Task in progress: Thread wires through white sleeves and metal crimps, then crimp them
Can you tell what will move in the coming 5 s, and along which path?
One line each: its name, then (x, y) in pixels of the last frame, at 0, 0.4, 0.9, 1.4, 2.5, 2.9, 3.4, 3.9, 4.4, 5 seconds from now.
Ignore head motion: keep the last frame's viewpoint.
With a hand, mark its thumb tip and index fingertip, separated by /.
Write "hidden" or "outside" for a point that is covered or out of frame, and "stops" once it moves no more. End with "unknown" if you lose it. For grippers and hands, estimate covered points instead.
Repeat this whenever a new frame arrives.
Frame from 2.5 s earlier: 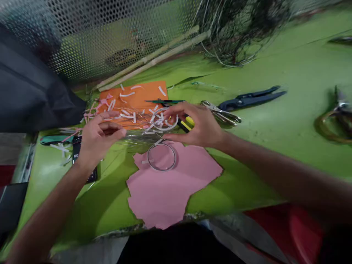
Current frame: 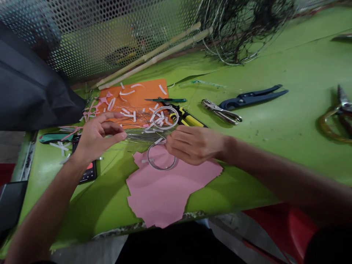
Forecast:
thin silver wire: (145, 137) (144, 137) (144, 137) (142, 135) (147, 138) (147, 140) (149, 146) (150, 146) stops
left hand: (128, 136)/(123, 118) (128, 135)/(122, 117) (127, 134)/(123, 118) (129, 134)/(123, 117) (139, 140)/(134, 122) (140, 140)/(134, 122) (146, 145)/(138, 126) (149, 146)/(139, 125) (153, 150)/(150, 139) (156, 150)/(148, 149)
right hand: (165, 147)/(171, 147) (165, 146)/(171, 147) (166, 146)/(172, 148) (162, 142)/(159, 136) (161, 144)/(156, 138) (158, 147)/(155, 136) (150, 152)/(154, 153) (152, 149)/(156, 152) (154, 150)/(156, 155) (155, 153)/(157, 156)

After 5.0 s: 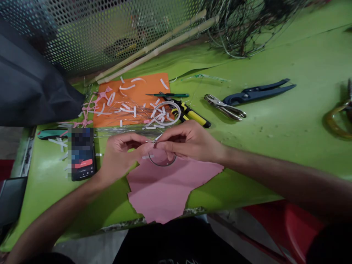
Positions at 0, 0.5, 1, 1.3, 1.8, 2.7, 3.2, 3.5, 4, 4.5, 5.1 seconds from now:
thin silver wire: (152, 143) (152, 143) (153, 144) (154, 144) (155, 144) (154, 145) (148, 134) (142, 130) (145, 133) (143, 130) (143, 128)
left hand: (156, 146)/(149, 145) (156, 145)/(148, 145) (154, 146)/(148, 147) (155, 148)/(149, 146) (154, 148)/(150, 146) (157, 147)/(148, 148) (136, 129)/(133, 133) (121, 118)/(119, 121) (123, 124)/(121, 125) (119, 119)/(117, 124) (124, 120)/(122, 126)
right hand: (156, 149)/(158, 152) (155, 150)/(158, 153) (155, 152)/(159, 154) (156, 150)/(160, 155) (155, 150)/(159, 155) (154, 150)/(158, 157) (160, 131)/(161, 140) (160, 126)/(167, 137) (163, 136)/(176, 150) (171, 125)/(169, 140) (165, 136)/(162, 131)

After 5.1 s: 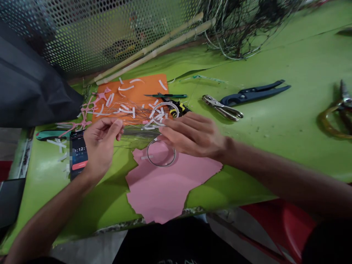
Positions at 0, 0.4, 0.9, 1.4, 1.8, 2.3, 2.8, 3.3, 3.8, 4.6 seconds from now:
thin silver wire: (141, 129) (145, 133) (147, 135) (147, 136) (148, 137) (148, 136) (140, 129) stops
left hand: (123, 121)/(121, 126) (126, 124)/(125, 128) (129, 125)/(128, 129) (131, 127)/(128, 129) (132, 128)/(130, 131) (131, 128)/(130, 130) (124, 119)/(121, 124) (126, 120)/(122, 125) (123, 120)/(123, 126) (121, 123)/(123, 124)
right hand: (163, 137)/(160, 132) (162, 142)/(167, 140) (163, 154)/(169, 151) (163, 154)/(170, 153) (163, 157)/(171, 156) (166, 154)/(173, 154) (162, 141)/(156, 132) (160, 140)/(160, 131) (166, 140)/(158, 138) (166, 140)/(160, 139)

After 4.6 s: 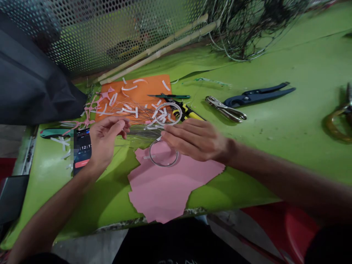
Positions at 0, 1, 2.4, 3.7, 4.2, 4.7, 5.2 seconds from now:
right hand: (169, 140)/(163, 139) (169, 140)/(164, 136) (167, 140)/(165, 136) (166, 139)/(167, 138) (167, 136)/(169, 124) (163, 142)/(167, 139) (164, 146)/(165, 144)

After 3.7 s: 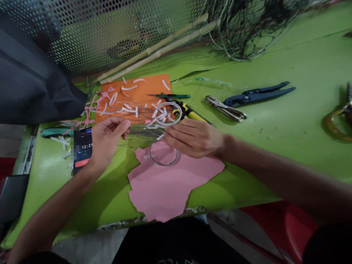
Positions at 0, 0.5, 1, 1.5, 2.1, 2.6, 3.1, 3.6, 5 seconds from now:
green-handled snips: (171, 96) (171, 96) (171, 96) (171, 96) (171, 96) (171, 96) (171, 96) (171, 96) (202, 70)
right hand: (166, 138)/(167, 137) (167, 136)/(169, 123) (163, 141)/(167, 138) (164, 146)/(165, 143) (166, 142)/(168, 143) (168, 151)/(173, 151) (168, 151)/(172, 151) (165, 137)/(169, 139) (218, 54)/(228, 43)

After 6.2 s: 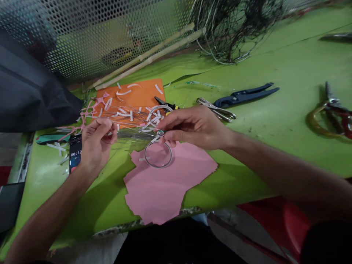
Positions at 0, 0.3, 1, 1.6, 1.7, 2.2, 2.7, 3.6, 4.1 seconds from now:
thin silver wire: (136, 131) (137, 132) (140, 133) (147, 136) (148, 137) (151, 137) (157, 124) (158, 142) (155, 148)
green-handled snips: (161, 133) (164, 135) (167, 137) (178, 139) (179, 139) (183, 134) (192, 108) (171, 135) (162, 148)
left hand: (115, 121)/(107, 131) (118, 121)/(110, 132) (121, 125)/(113, 131) (129, 129)/(123, 137) (130, 131)/(124, 137) (136, 133)/(131, 139) (130, 131)/(134, 139) (155, 154)/(153, 152) (159, 157)/(156, 151)
right hand: (163, 138)/(157, 132) (165, 139)/(159, 132) (167, 143)/(162, 133) (163, 150)/(164, 138) (163, 150)/(166, 137) (166, 147)/(171, 133) (182, 121)/(189, 110) (175, 145)/(176, 130) (160, 157)/(159, 149)

